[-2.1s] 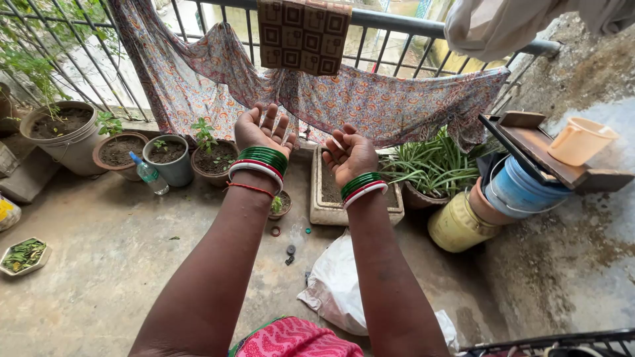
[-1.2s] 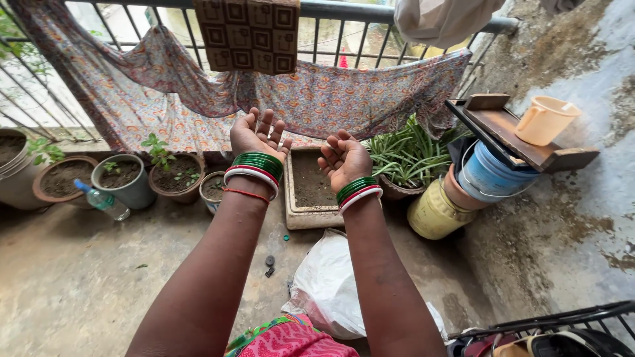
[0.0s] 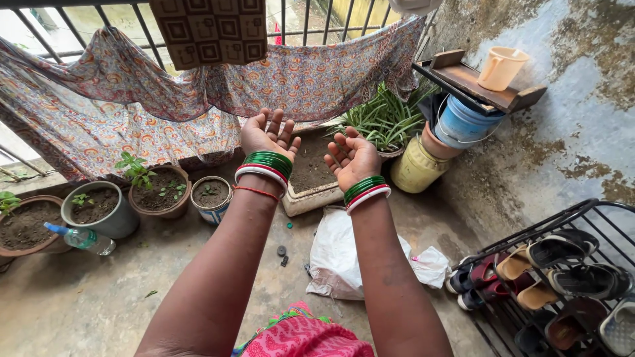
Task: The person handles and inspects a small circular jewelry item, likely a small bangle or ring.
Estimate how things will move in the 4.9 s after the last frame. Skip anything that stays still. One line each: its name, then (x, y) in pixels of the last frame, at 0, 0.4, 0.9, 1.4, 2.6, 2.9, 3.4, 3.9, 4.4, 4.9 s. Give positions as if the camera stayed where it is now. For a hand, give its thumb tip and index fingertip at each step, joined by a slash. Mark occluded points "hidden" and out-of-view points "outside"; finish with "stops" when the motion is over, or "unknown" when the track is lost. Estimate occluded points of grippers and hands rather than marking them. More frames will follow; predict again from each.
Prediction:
left hand: (261, 117)/(266, 109) (258, 110)/(262, 100) (298, 90)/(299, 82) (323, 87)/(323, 79) (293, 86)/(295, 80) (278, 96)/(280, 90) (277, 118)/(283, 117) (262, 145)/(267, 148) (260, 157)/(267, 160) (264, 191)/(271, 191)
right hand: (350, 142)/(349, 130) (348, 134)/(346, 122) (376, 115)/(374, 103) (392, 114)/(390, 103) (362, 119)/(361, 108) (344, 125)/(342, 115) (316, 140)/(313, 132) (304, 160)/(302, 155) (299, 170)/(295, 165) (293, 194)/(291, 191)

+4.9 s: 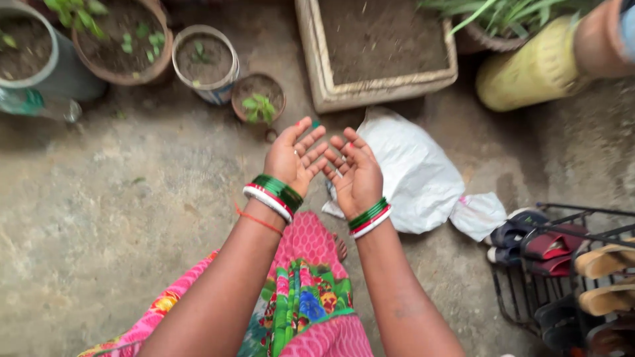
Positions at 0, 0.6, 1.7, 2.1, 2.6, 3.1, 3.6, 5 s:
small black plastic buckle clip: (307, 178) (307, 178) (307, 178) (307, 178) (288, 180) (288, 180) (287, 164) outside
left hand: (296, 126)/(309, 119) (292, 150)/(299, 150) (279, 167)/(280, 168) (284, 173)/(283, 177) (290, 177)/(290, 175) (292, 175)/(294, 176) (290, 158)/(291, 157) (312, 26)/(317, 26)
right hand: (351, 146)/(348, 133) (326, 161)/(324, 153) (294, 174)/(297, 169) (295, 178)/(300, 173) (295, 177)/(296, 173) (295, 176)/(293, 175) (294, 161)/(293, 155) (330, 29)/(328, 9)

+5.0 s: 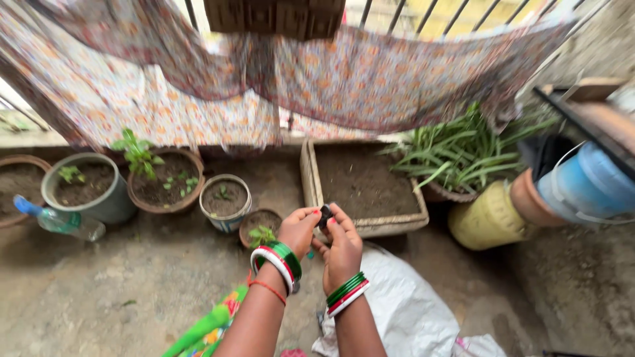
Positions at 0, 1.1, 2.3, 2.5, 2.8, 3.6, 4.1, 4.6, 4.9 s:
small black plastic buckle clip: (324, 217) outside hidden hidden hidden hidden hidden hidden hidden
left hand: (317, 213)/(321, 211) outside outside unknown
right hand: (333, 222)/(331, 206) outside unknown

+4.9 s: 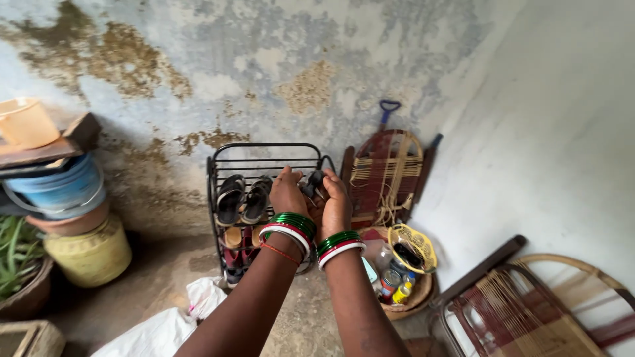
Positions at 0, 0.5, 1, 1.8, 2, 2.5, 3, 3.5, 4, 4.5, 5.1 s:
small black plastic buckle clip: (314, 182) (321, 180) (326, 195) (390, 194) (402, 197) (422, 201) (428, 203) (436, 182) (433, 169) (451, 166) (465, 159)
left hand: (295, 173)/(290, 164) (302, 166)/(302, 162) (308, 177)/(309, 168) (373, 180)/(365, 171) (386, 184)/(377, 175) (403, 188)/(394, 180) (410, 189)/(405, 184) (420, 166)/(419, 166) (419, 154)/(416, 155) (436, 154)/(433, 156) (451, 148)/(448, 149)
right hand: (328, 179)/(325, 168) (336, 178)/(336, 167) (341, 194)/(346, 185) (407, 194)/(408, 186) (419, 197)/(419, 189) (439, 200)/(436, 193) (443, 203)/(439, 197) (450, 181)/(449, 180) (443, 168)/(445, 168) (462, 164)/(461, 165) (476, 157)/(474, 157)

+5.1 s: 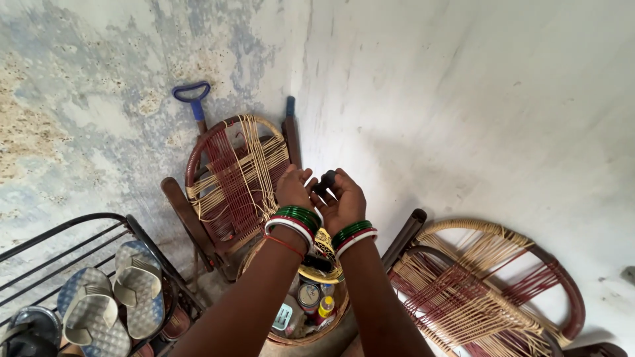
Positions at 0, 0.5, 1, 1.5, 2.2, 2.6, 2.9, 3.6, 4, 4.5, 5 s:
small black plastic buckle clip: (324, 182) (349, 182) (362, 167) (360, 158) (335, 154) (329, 155) (332, 158) (347, 158) (349, 168) (346, 169) (340, 163)
left hand: (298, 171)/(295, 165) (325, 172)/(322, 165) (341, 154)/(340, 149) (344, 143)/(347, 140) (318, 139)/(325, 137) (312, 139)/(319, 138) (314, 143)/(321, 141) (331, 147)/(335, 145) (333, 158)/(336, 157) (329, 159)/(332, 157) (326, 154)/(330, 152)
right hand: (339, 177)/(337, 170) (365, 177)/(361, 171) (377, 162)/(375, 158) (374, 154)/(374, 152) (349, 150)/(346, 150) (341, 152)/(341, 149) (344, 155)/(345, 153) (359, 153)/(357, 151) (362, 163)/(357, 161) (361, 165)/(354, 161) (354, 158)/(347, 154)

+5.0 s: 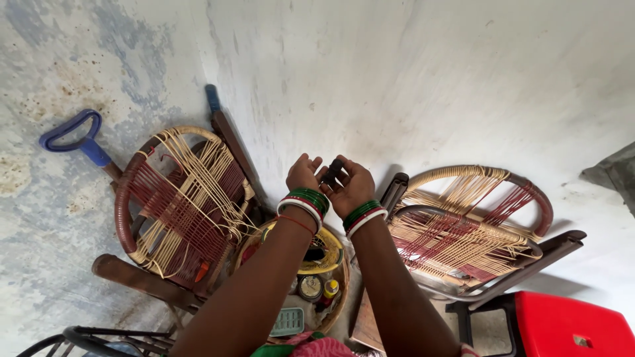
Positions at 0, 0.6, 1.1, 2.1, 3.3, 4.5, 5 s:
small black plastic buckle clip: (332, 172) (321, 190) (344, 181) (365, 180) (318, 192) (320, 225) (314, 241)
left hand: (306, 162)/(306, 155) (295, 176)/(296, 168) (315, 164)/(316, 161) (337, 166)/(335, 162) (292, 178)/(296, 177) (300, 214)/(304, 215) (295, 230)/(301, 232)
right hand: (348, 161)/(337, 158) (333, 182)/(326, 173) (358, 175)/(351, 168) (376, 172)/(367, 166) (328, 182)/(321, 178) (329, 215)/(322, 213) (321, 233)/(316, 231)

